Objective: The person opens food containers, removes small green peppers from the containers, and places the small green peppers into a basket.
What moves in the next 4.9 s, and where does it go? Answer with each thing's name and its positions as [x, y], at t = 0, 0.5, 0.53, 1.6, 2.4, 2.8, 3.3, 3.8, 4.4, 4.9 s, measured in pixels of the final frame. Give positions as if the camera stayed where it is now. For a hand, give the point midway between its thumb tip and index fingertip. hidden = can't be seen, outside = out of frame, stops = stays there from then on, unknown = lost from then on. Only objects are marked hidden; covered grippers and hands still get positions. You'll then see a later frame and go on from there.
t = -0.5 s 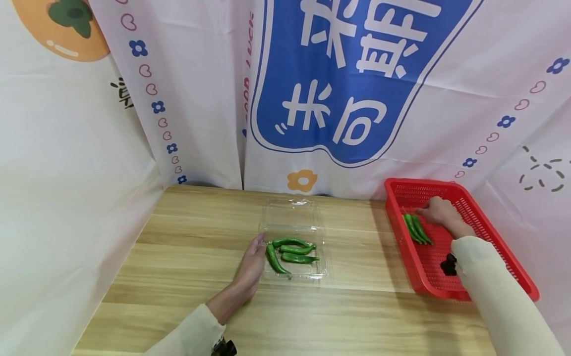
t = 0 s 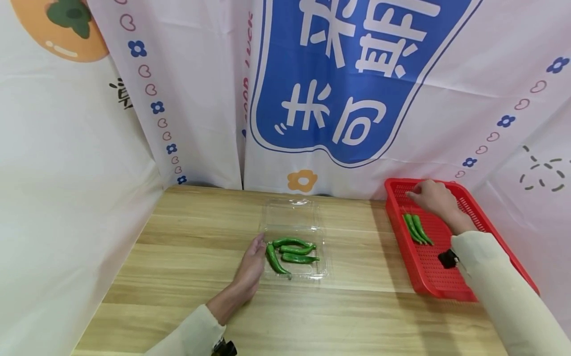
curved small green pepper: [274, 260] [274, 260] [274, 260] [274, 260] [274, 260] [273, 259] [272, 257] [270, 254] [273, 252] [278, 248]
right hand: [401, 197] [374, 193] [372, 193] [309, 220] [280, 248] [273, 259] [269, 262] [263, 259] [269, 256] [274, 253]

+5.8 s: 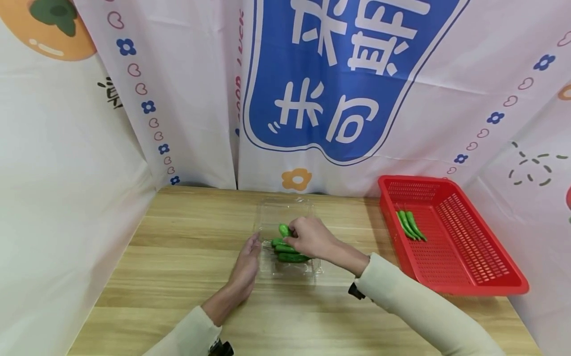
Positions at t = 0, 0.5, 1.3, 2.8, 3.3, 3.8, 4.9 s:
curved small green pepper: [288, 235] [310, 221] [355, 200] [422, 201] [427, 207] [425, 216] [420, 225]
right hand: [280, 242] [302, 228] [346, 208] [412, 198] [416, 203] [414, 212] [410, 221]

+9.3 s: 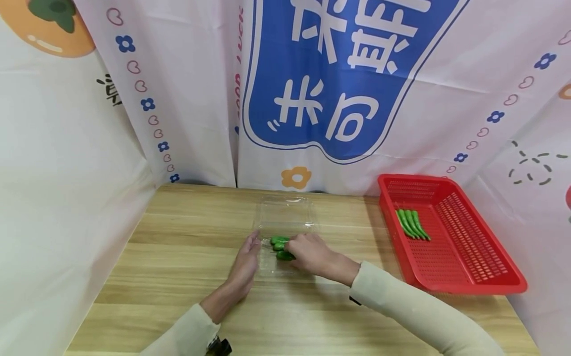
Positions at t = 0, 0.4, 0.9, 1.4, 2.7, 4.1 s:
straight small green pepper: [288, 256] [286, 260] [283, 258] [282, 257] [337, 212] [407, 189]
right hand: [282, 260] [282, 261] [283, 259] [282, 258] [330, 215] [398, 195]

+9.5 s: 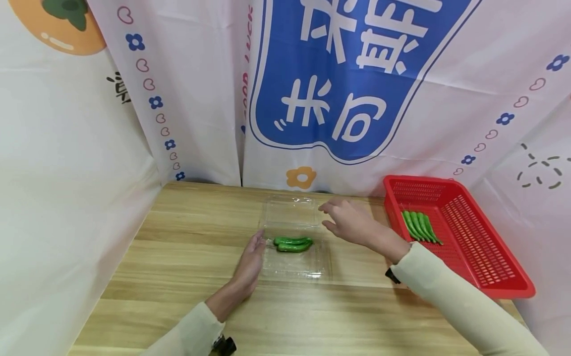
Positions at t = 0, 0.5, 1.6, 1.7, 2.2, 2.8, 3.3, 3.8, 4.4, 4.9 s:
small green pepper: [294, 247] [294, 247] [288, 252] [288, 252] [287, 249] [287, 244] [289, 238] [300, 230] [321, 217] [343, 207]
right hand: [314, 217] [296, 234] [285, 251] [284, 252] [283, 251] [282, 249] [282, 241] [292, 234] [313, 221] [335, 213]

